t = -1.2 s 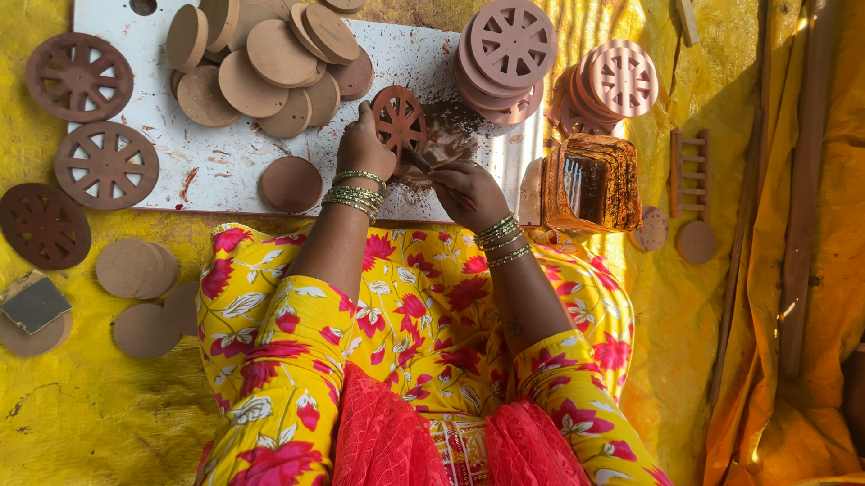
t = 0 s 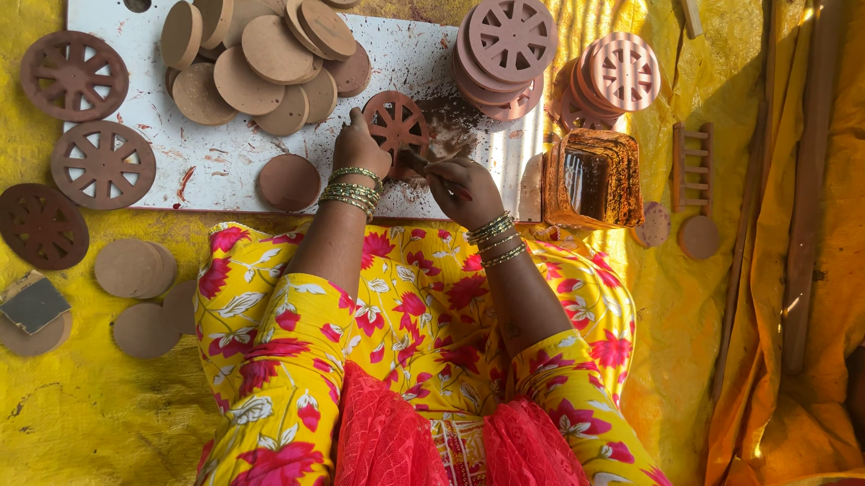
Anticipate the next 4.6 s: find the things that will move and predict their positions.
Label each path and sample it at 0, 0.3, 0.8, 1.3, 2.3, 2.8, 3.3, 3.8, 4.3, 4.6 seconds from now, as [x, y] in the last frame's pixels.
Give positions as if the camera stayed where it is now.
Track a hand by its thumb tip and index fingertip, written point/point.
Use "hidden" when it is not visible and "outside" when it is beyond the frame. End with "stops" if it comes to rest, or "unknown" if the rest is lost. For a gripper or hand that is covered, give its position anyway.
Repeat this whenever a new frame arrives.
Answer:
small brown spoked wheel: [395, 126] [396, 126] [411, 123] [419, 125] [402, 119] [397, 120] [394, 120] stops
paintbrush with red handle: [430, 171] [444, 165] [442, 165] [442, 166] [444, 168] [425, 176] [455, 161] [429, 173] [431, 164] [434, 169]
left hand: [382, 153]/[354, 110] [383, 155]/[359, 110] [392, 153]/[384, 99] [395, 154]/[397, 100] [386, 143]/[376, 111] [382, 147]/[371, 119] [377, 136]/[370, 114] [372, 138]/[352, 97] stops
right hand: [429, 180]/[427, 171] [452, 174]/[449, 165] [445, 168]/[446, 161] [443, 172]/[442, 166] [448, 182]/[446, 171] [432, 192]/[430, 180] [459, 162]/[459, 158] [435, 189]/[431, 177] [434, 179]/[431, 168] [440, 182]/[436, 172]

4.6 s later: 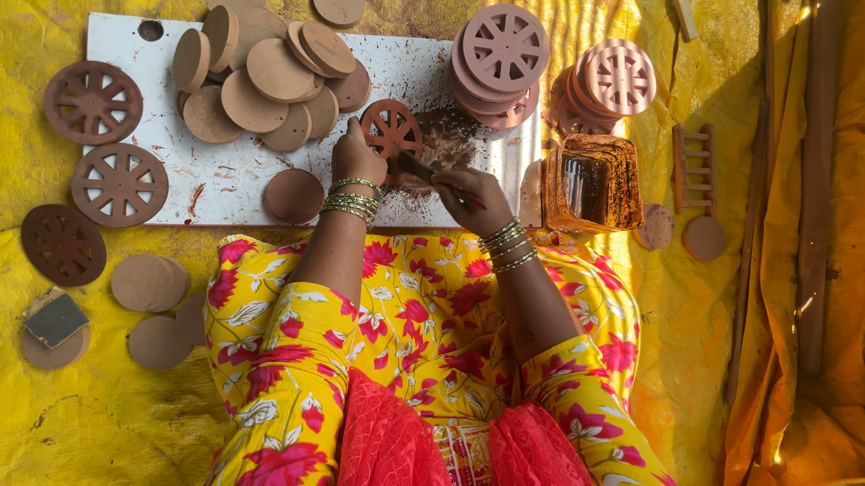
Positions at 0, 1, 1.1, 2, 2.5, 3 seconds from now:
paintbrush with red handle: [434, 178] [430, 178] [435, 175] [456, 163] stops
right hand: [440, 190]/[436, 181] [432, 189]/[430, 179] [437, 186]/[436, 176] [461, 167]/[461, 161] [470, 165]/[468, 158] [461, 171]/[460, 162]

